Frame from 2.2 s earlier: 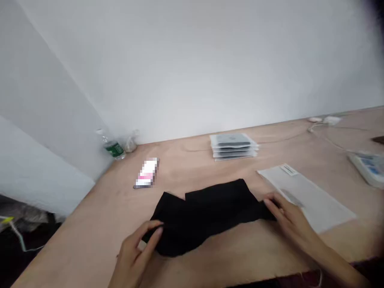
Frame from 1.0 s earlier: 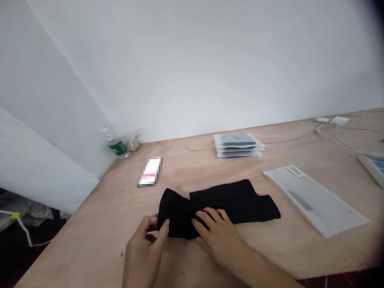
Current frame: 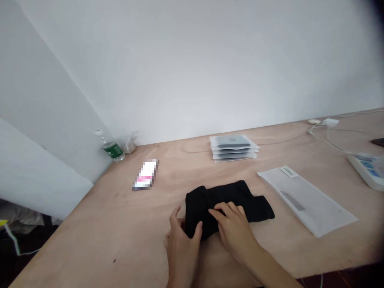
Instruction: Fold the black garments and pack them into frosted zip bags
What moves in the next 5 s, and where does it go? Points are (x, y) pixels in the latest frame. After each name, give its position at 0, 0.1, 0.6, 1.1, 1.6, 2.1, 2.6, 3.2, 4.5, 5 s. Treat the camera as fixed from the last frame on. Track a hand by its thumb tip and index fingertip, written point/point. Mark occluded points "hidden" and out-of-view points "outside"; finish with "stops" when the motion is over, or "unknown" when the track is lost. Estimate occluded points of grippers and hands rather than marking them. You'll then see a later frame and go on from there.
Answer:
black garment: (222, 202) (215, 204) (211, 209) (210, 207) (210, 204) (212, 204) (210, 221) (208, 215) (210, 199) (210, 192)
frosted zip bag: (306, 200) (306, 200) (306, 200) (306, 200) (306, 200) (301, 196) (207, 190) (183, 183) (190, 186) (207, 191)
left hand: (197, 220)/(179, 207) (188, 217)/(169, 206) (197, 215)/(192, 199) (219, 231)/(231, 235) (221, 223)/(226, 199) (223, 223)/(227, 201) (193, 208)/(199, 199) (180, 204)/(185, 193) (191, 215)/(203, 192) (202, 219)/(216, 202)
right hand: (222, 220)/(207, 212) (223, 220)/(209, 213) (231, 210)/(228, 203) (228, 209)/(225, 196) (234, 207)/(227, 196) (277, 203)/(272, 193) (228, 210)/(210, 200) (213, 205)/(215, 191) (215, 189)/(205, 187) (219, 187)/(211, 189)

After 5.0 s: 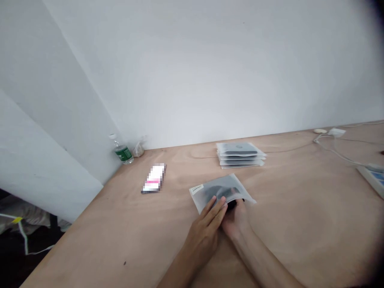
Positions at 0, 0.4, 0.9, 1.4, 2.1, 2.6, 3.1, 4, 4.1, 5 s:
black garment: (221, 196) (222, 199) (223, 203) (221, 207) (227, 205) (226, 208) (220, 206) (219, 209) (219, 207) (234, 147)
frosted zip bag: (221, 194) (225, 199) (224, 204) (226, 208) (228, 207) (225, 210) (220, 207) (221, 210) (223, 209) (235, 147)
left hand: (213, 223)/(228, 206) (216, 225)/(232, 218) (219, 223)/(221, 231) (202, 235)/(205, 233) (193, 233)/(199, 236) (187, 236)/(193, 236) (224, 214)/(219, 192) (205, 206)/(204, 191) (204, 204)/(204, 192) (196, 195)/(198, 187)

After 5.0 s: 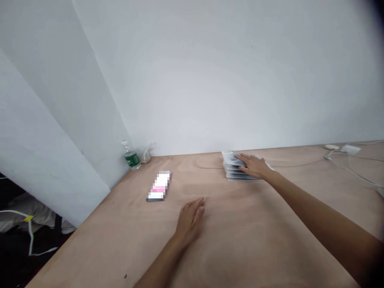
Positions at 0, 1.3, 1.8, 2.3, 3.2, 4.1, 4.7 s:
left hand: (202, 207)/(204, 199) (231, 234)/(228, 204) (228, 233)/(226, 205) unknown
right hand: (240, 166)/(236, 156) (220, 229)/(213, 211) stops

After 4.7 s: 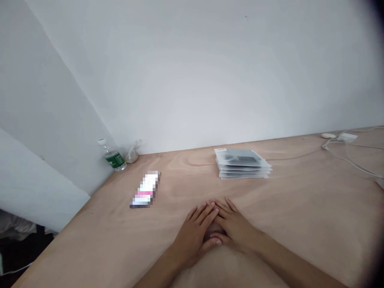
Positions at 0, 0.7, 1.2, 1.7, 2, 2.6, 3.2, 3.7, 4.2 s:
black garment: (242, 157) (242, 157) (242, 157) (242, 158) (239, 181) (229, 263) (224, 268) (215, 254) (213, 249)
frosted zip bag: (241, 157) (241, 157) (241, 157) (241, 158) (239, 181) (234, 263) (228, 269) (222, 258) (213, 256)
right hand: (214, 240)/(205, 214) (224, 229)/(215, 205) (222, 230)/(214, 209) (255, 165)/(251, 168) unknown

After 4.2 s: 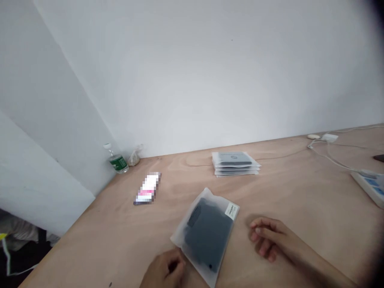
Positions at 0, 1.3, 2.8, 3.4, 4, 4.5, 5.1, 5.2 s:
black garment: (208, 232) (218, 236) (211, 237) (207, 235) (221, 226) (208, 238) (212, 232) (213, 232)
frosted zip bag: (207, 234) (220, 235) (310, 224) stops
right hand: (254, 227)/(252, 226) (235, 231)/(233, 216) (268, 236)/(263, 214) (230, 227)/(222, 218) (253, 218)/(260, 201) (260, 229)/(252, 206) (249, 203)/(240, 187) (247, 201)/(236, 189)

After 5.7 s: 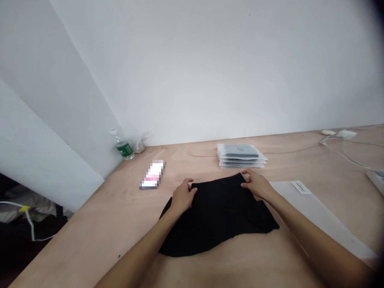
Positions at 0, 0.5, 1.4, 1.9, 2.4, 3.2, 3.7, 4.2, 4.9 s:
black garment: (216, 215) (217, 203) (218, 220) (218, 219) (216, 226) (216, 226) (215, 226) (216, 218) (219, 228)
left hand: (196, 186)/(194, 180) (193, 197)/(191, 198) (154, 250)/(158, 255) (171, 258)/(179, 259) (177, 248)/(181, 238) (199, 246)/(193, 213) (285, 286)/(282, 269) (261, 252)/(259, 235) (207, 236)/(201, 208)
right hand: (243, 183)/(242, 174) (252, 197)/(251, 190) (293, 243)/(291, 258) (251, 268)/(238, 247) (232, 254)/(225, 248) (243, 255)/(238, 223) (251, 192)/(249, 185) (253, 189)/(249, 174) (233, 206)/(243, 188)

